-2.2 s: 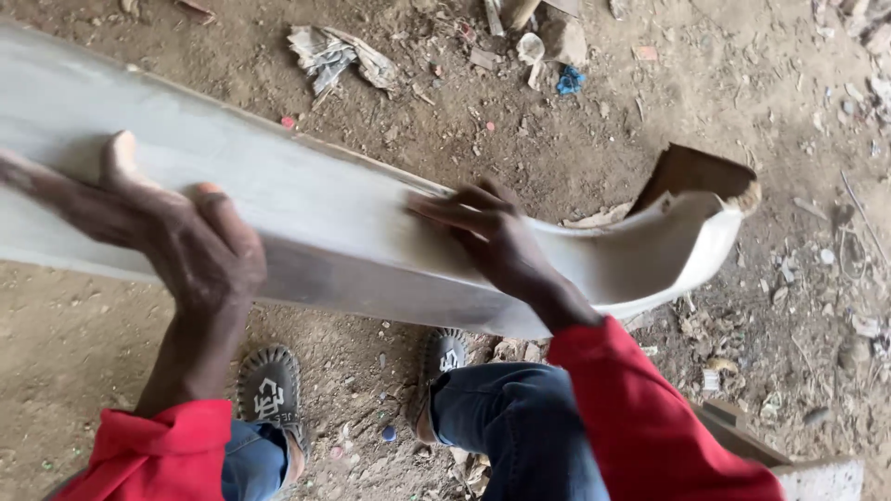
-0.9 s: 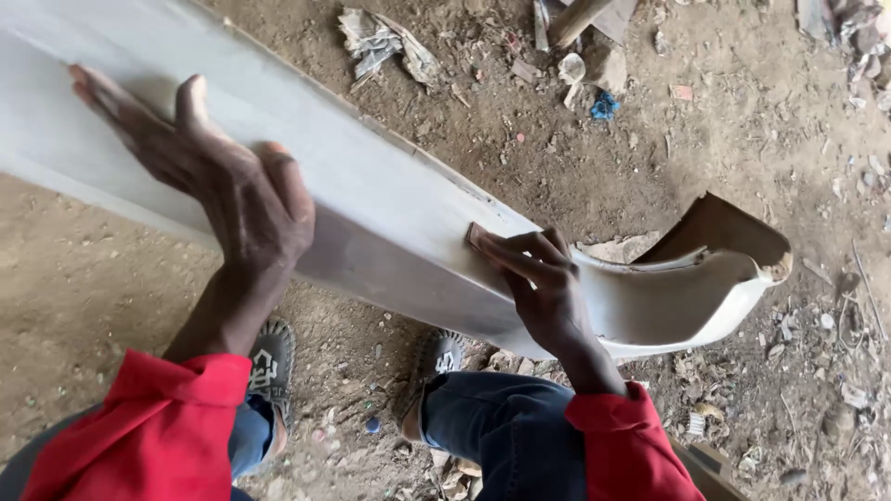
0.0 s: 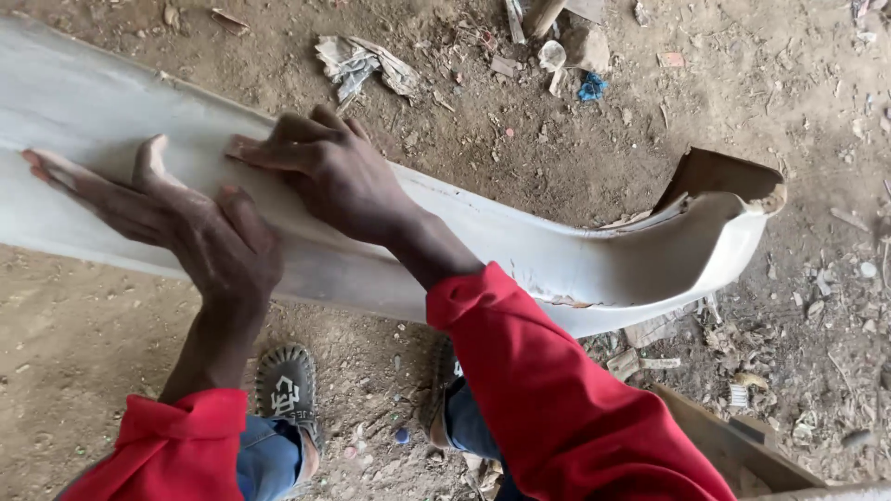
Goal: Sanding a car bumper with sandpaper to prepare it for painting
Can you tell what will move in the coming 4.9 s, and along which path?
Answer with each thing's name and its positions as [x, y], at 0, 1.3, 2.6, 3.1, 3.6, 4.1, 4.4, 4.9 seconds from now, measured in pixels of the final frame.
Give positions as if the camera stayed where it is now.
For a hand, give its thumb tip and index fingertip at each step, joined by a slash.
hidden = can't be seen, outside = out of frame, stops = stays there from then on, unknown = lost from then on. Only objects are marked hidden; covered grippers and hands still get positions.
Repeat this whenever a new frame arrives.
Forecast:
small folded brown sandpaper: [238, 146] [327, 155] [385, 206] [345, 191] [367, 206] [441, 241] [372, 203] [417, 224]
left hand: [217, 183]/[163, 137] [237, 182]/[187, 139] [245, 201]/[187, 149] [244, 185]/[189, 141] [235, 178]/[188, 136] [231, 179]/[197, 138] [196, 169]/[171, 109] [210, 155]/[181, 111]
right hand: [261, 175]/[234, 149] [361, 175]/[336, 155] [408, 229]/[386, 203] [371, 218]/[350, 190] [389, 223]/[364, 206] [454, 263]/[437, 243] [394, 222]/[370, 205] [445, 249]/[417, 229]

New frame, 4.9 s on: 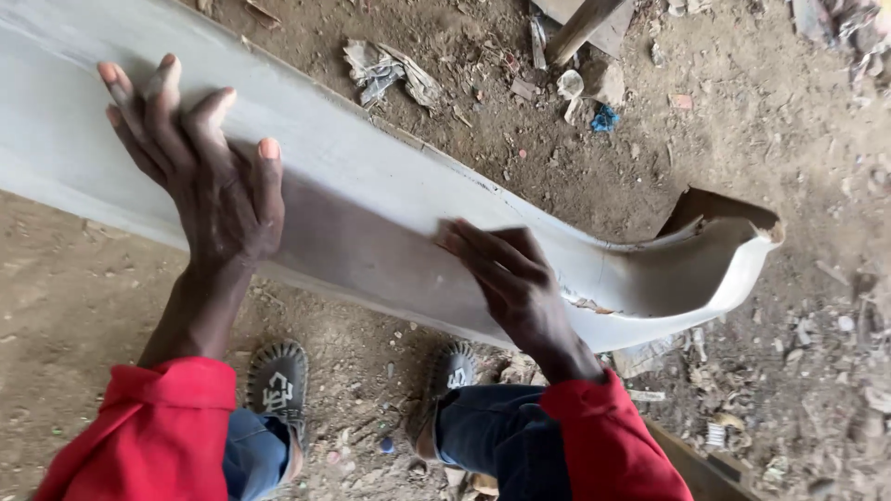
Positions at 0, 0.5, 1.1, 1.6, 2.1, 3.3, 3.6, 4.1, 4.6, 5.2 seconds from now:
small folded brown sandpaper: [447, 234] [413, 223] [409, 227] [343, 194] [306, 172] [289, 161] [428, 239] [431, 235] [372, 201] [389, 210]
left hand: [263, 145]/[232, 97] [257, 145]/[225, 97] [252, 148]/[224, 100] [259, 145]/[227, 101] [258, 146]/[226, 99] [258, 143]/[231, 99] [261, 143]/[243, 102] [276, 147]/[249, 114] [281, 147]/[279, 146] [289, 151]/[246, 112]
right hand: [471, 261]/[447, 239] [451, 251]/[416, 227] [444, 249]/[409, 231] [387, 215]/[344, 194] [341, 196]/[311, 171] [347, 202]/[301, 167] [443, 261]/[426, 243] [447, 273]/[458, 259] [409, 229]/[379, 201] [429, 244]/[399, 215]

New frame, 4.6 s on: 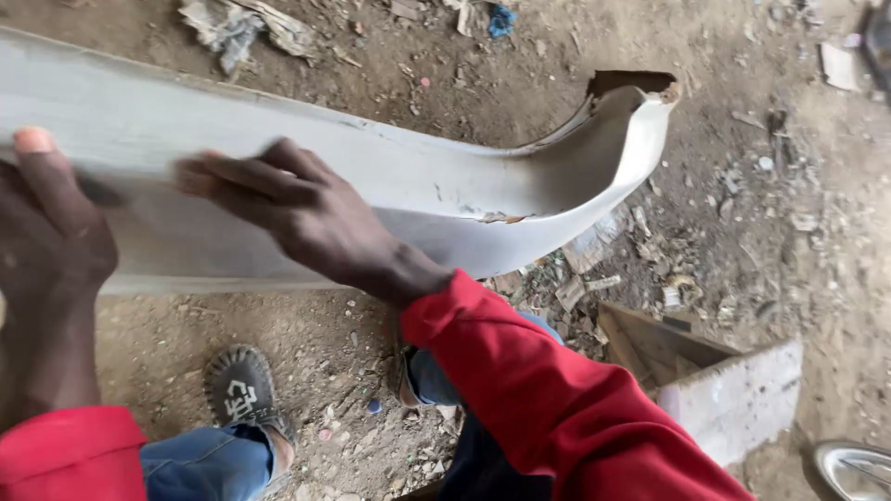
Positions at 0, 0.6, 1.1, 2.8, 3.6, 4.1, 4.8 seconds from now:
small folded brown sandpaper: [194, 175] [220, 180] [270, 181] [206, 186] [217, 188] [33, 136] outside
left hand: [45, 141]/[28, 140] [21, 141]/outside [18, 141]/outside [16, 149]/[23, 193] outside outside outside
right hand: [263, 194]/[193, 172] [291, 204]/[228, 182] [306, 203]/[259, 182] [307, 224]/[198, 189] [265, 215]/[211, 186] [65, 159]/[6, 132] [37, 162]/outside

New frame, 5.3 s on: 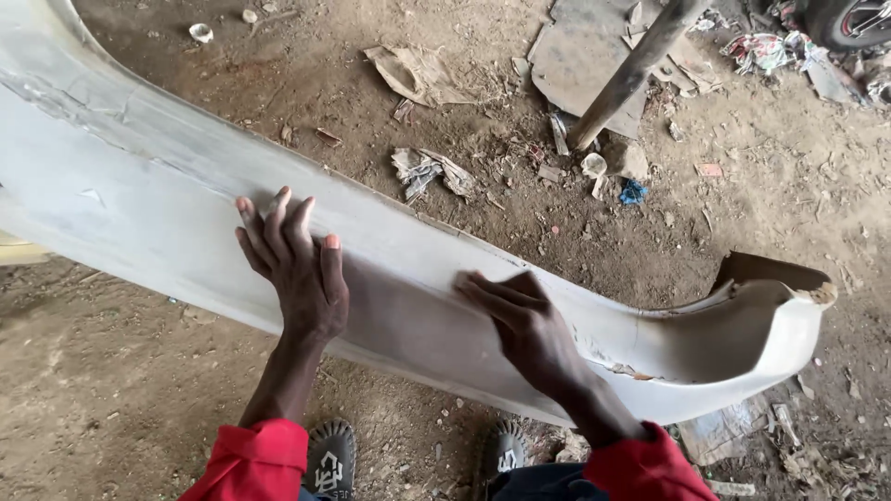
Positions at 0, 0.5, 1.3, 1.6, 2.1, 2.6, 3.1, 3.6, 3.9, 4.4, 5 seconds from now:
small folded brown sandpaper: [465, 284] [405, 253] [504, 248] [531, 230] [470, 267] [484, 251] [507, 243] [474, 257] [484, 255] [454, 271] [463, 288]
left hand: [330, 236]/[308, 199] [333, 239]/[308, 202] [340, 237]/[314, 202] [338, 236]/[312, 202] [339, 238]/[313, 205] [341, 242]/[310, 207] [341, 242]/[310, 209] [345, 244]/[314, 215] stops
right hand: [480, 302]/[457, 286] [423, 278]/[404, 255] [528, 260]/[509, 239] [535, 249]/[538, 228] [478, 287]/[476, 275] [493, 272]/[485, 249] [507, 258]/[504, 237] [484, 275]/[476, 264] [492, 265]/[486, 257] [468, 290]/[455, 275] [477, 306]/[466, 287]

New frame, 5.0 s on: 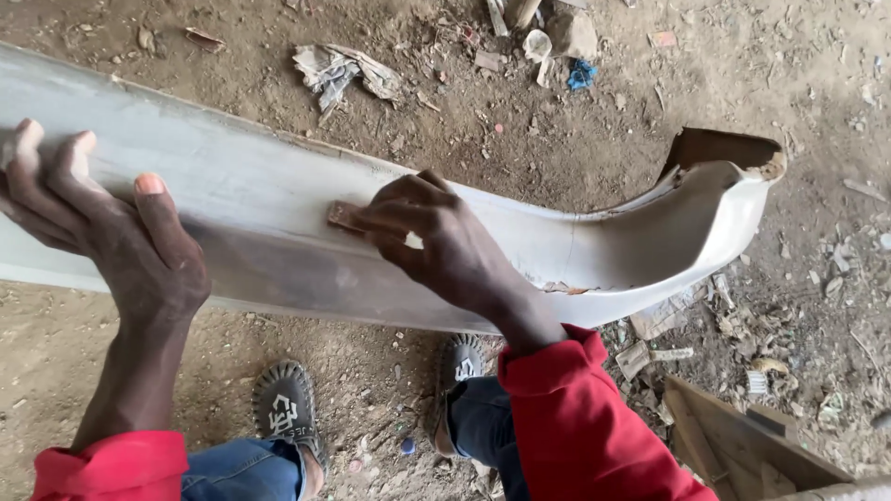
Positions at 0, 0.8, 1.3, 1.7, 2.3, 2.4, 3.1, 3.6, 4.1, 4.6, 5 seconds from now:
small folded brown sandpaper: [344, 216] [364, 202] [338, 214] [182, 175] [274, 179] [232, 163] [301, 180] [296, 162] [292, 168] [370, 184] [431, 215]
left hand: [142, 180]/[94, 144] [144, 183]/[91, 134] [138, 189]/[88, 142] [153, 185]/[93, 141] [144, 181]/[101, 133] [133, 184]/[92, 145] [166, 181]/[106, 146] [152, 193]/[99, 149] [156, 189]/[101, 146] [190, 180]/[105, 141] [204, 186]/[116, 152]
right hand: [367, 236]/[347, 214] [388, 223]/[366, 204] [364, 236]/[340, 213] [225, 193]/[199, 189] [291, 190]/[263, 175] [246, 184]/[220, 162] [323, 199]/[305, 183] [322, 176]/[316, 178] [315, 178]/[290, 163] [388, 195]/[361, 183] [449, 229]/[426, 211]

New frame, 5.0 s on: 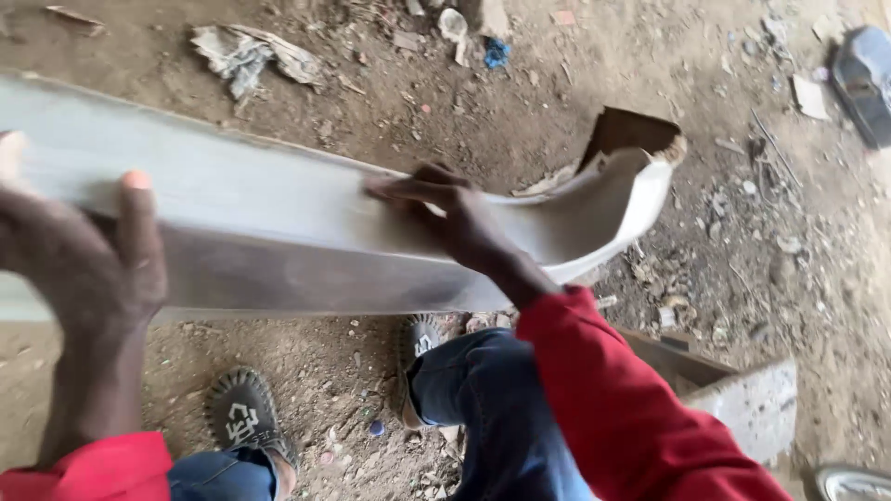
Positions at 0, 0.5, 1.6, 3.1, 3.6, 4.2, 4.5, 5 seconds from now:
small folded brown sandpaper: [377, 189] [280, 170] [214, 150] [343, 211] [223, 203] [178, 190] [354, 215] [295, 212]
left hand: [131, 176]/[14, 145] [105, 183]/[64, 225] [110, 171]/outside [124, 166]/[8, 130] [120, 159]/[5, 126] [63, 160]/[4, 106] [43, 156]/[38, 103] [52, 153]/[26, 117]
right hand: [396, 202]/[371, 186] [309, 186]/[271, 164] [247, 162]/[230, 162] [370, 231]/[345, 211] [259, 227]/[230, 201] [213, 209]/[187, 190] [379, 230]/[362, 224] [315, 227]/[293, 212]

